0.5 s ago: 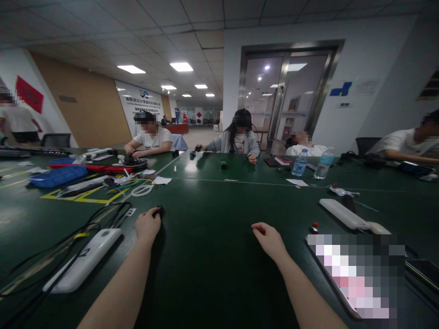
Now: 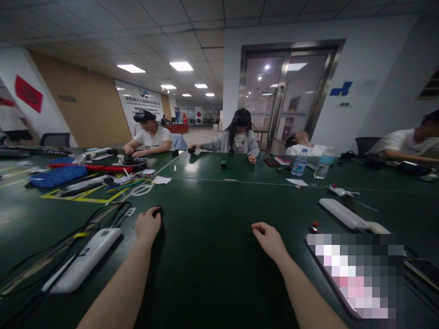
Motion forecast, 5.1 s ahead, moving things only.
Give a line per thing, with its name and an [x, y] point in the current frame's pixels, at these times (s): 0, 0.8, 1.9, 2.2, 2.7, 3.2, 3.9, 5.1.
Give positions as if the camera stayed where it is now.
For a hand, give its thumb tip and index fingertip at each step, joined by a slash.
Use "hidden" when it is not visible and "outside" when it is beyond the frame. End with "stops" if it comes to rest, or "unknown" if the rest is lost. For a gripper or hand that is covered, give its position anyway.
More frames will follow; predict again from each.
black computer mouse: [159, 211] [159, 211] [159, 211] [158, 212] [227, 237] stops
left hand: [158, 213]/[156, 209] [157, 213]/[157, 209] [157, 213]/[156, 209] [157, 212]/[150, 207] [225, 244]/[230, 225] [228, 250]/[232, 229] stops
right hand: [256, 231]/[251, 227] [256, 231]/[251, 227] [255, 231]/[251, 227] [255, 231]/[251, 227] [250, 232]/[245, 226] [236, 246]/[235, 240] [263, 217]/[264, 217] [260, 216]/[262, 214]

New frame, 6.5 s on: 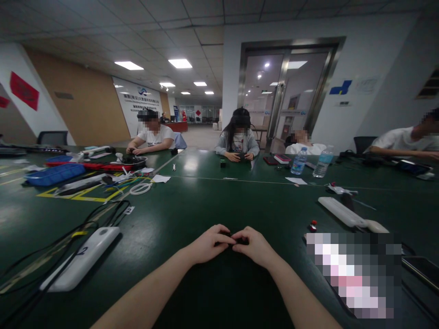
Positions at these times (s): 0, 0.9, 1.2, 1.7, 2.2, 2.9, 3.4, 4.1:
black computer mouse: [227, 239] [160, 211] [154, 212] stops
left hand: [226, 247]/[238, 243] [157, 212]/[157, 207] [153, 214]/[151, 208] stops
right hand: [234, 248]/[231, 241] [257, 228]/[255, 225] stops

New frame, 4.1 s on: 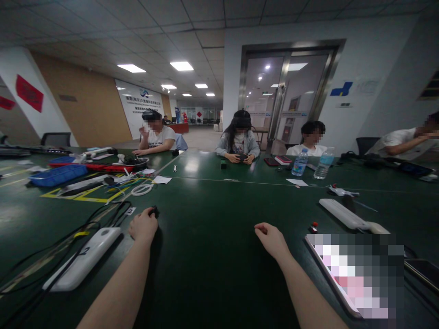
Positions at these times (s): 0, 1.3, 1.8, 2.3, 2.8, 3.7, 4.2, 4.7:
black computer mouse: [154, 213] [229, 243] stops
small black battery cover: hidden [238, 242] [266, 214] [271, 219] [269, 219] [266, 220] [267, 218] [234, 237]
left hand: [153, 213]/[151, 210] [229, 252]/[234, 238] [227, 251]/[232, 233] [226, 251]/[232, 235] [226, 251]/[232, 236] stops
right hand: [258, 231]/[254, 228] [240, 247]/[235, 243] [260, 215]/[262, 212] [268, 215]/[271, 216] [270, 214]/[274, 214] [267, 218]/[271, 216] [265, 215]/[267, 215] [234, 242]/[232, 236]

